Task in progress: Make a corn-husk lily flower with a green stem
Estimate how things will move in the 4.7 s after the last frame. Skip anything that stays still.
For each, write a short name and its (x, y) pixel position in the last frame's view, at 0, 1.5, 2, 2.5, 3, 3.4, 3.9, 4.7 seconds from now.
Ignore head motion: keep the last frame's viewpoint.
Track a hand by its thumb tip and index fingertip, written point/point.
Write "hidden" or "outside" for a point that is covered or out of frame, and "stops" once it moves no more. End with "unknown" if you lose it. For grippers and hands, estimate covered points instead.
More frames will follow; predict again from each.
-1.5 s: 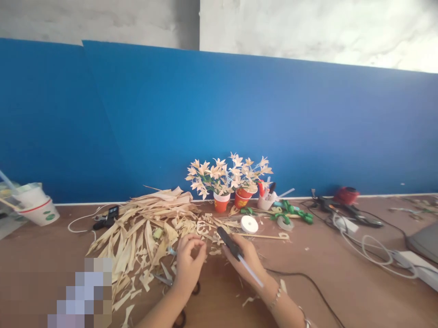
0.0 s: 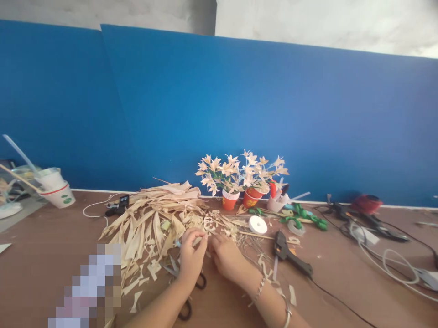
left hand: (204, 236)/(205, 239) (206, 238)/(207, 241) (208, 238)/(210, 241) (209, 239)/(211, 241) (209, 239)/(211, 241) (209, 239)/(210, 241) (211, 240)/(213, 243) (213, 242)/(215, 240)
right hand: (215, 251)/(210, 252) (215, 238)/(213, 242) (220, 234)/(216, 237) (220, 235)/(216, 238) (219, 235)/(216, 238) (221, 234)/(217, 230) (221, 233)/(216, 234) (220, 234)/(216, 238)

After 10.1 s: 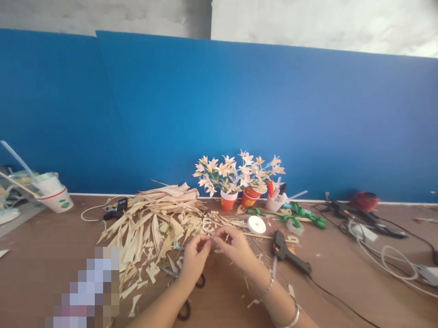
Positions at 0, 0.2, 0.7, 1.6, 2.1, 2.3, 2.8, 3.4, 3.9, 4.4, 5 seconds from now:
black hot glue gun: (284, 251) (284, 251) (284, 251) (284, 251) (284, 251) (284, 251) (284, 251) (284, 251) (279, 247) (277, 233) (227, 253)
right hand: (217, 239)/(216, 242) (217, 236)/(217, 240) (216, 233)/(219, 240) (217, 238)/(219, 245) (217, 238)/(220, 245) (216, 238)/(220, 244) (216, 239)/(219, 244) (264, 232)/(260, 233) (293, 259)/(285, 245) (270, 235)/(267, 231) (230, 260)/(228, 258)

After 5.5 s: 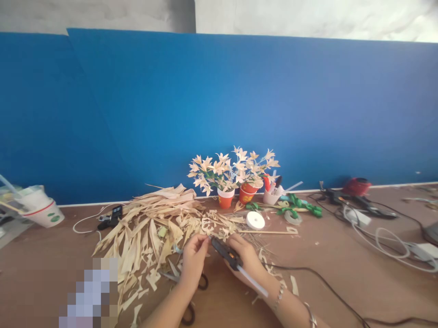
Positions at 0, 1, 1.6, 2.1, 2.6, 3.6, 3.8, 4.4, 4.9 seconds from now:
black hot glue gun: (227, 253) (227, 254) (227, 255) (227, 254) (227, 254) (272, 242) (280, 240) (284, 242) (284, 242)
small corn-husk flower in progress: (208, 237) (209, 237) (209, 238) (208, 237) (208, 238) (205, 234) (205, 234) (200, 230) (203, 233)
left hand: (210, 237)/(210, 242) (210, 238)/(210, 243) (210, 238)/(210, 242) (210, 238)/(210, 242) (210, 238)/(210, 242) (206, 235)/(205, 238) (204, 234)/(204, 237) (201, 234)/(202, 236) (205, 235)/(204, 239)

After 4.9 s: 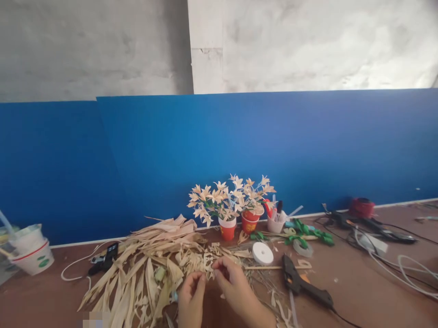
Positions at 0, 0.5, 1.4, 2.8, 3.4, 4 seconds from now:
small corn-husk flower in progress: (205, 274) (209, 278) stops
left hand: (207, 276)/(206, 281) (212, 279)/(212, 286) (214, 281)/(213, 289) (211, 280)/(213, 283) (212, 281)/(212, 280) (209, 281)/(210, 282)
right hand: (217, 273)/(213, 273) (217, 277)/(213, 279) (219, 283)/(211, 277) (216, 270)/(213, 273) (215, 271)/(215, 279) (213, 278)/(216, 284)

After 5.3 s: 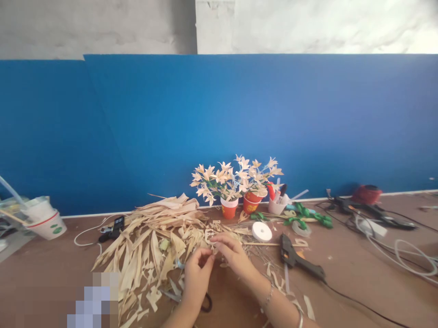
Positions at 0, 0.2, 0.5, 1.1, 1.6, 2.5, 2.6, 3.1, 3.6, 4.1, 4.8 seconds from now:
right hand: (217, 244)/(211, 243) (216, 248)/(211, 248) (215, 250)/(213, 252) (215, 249)/(216, 254) (215, 249)/(217, 255) (214, 252)/(216, 251) stops

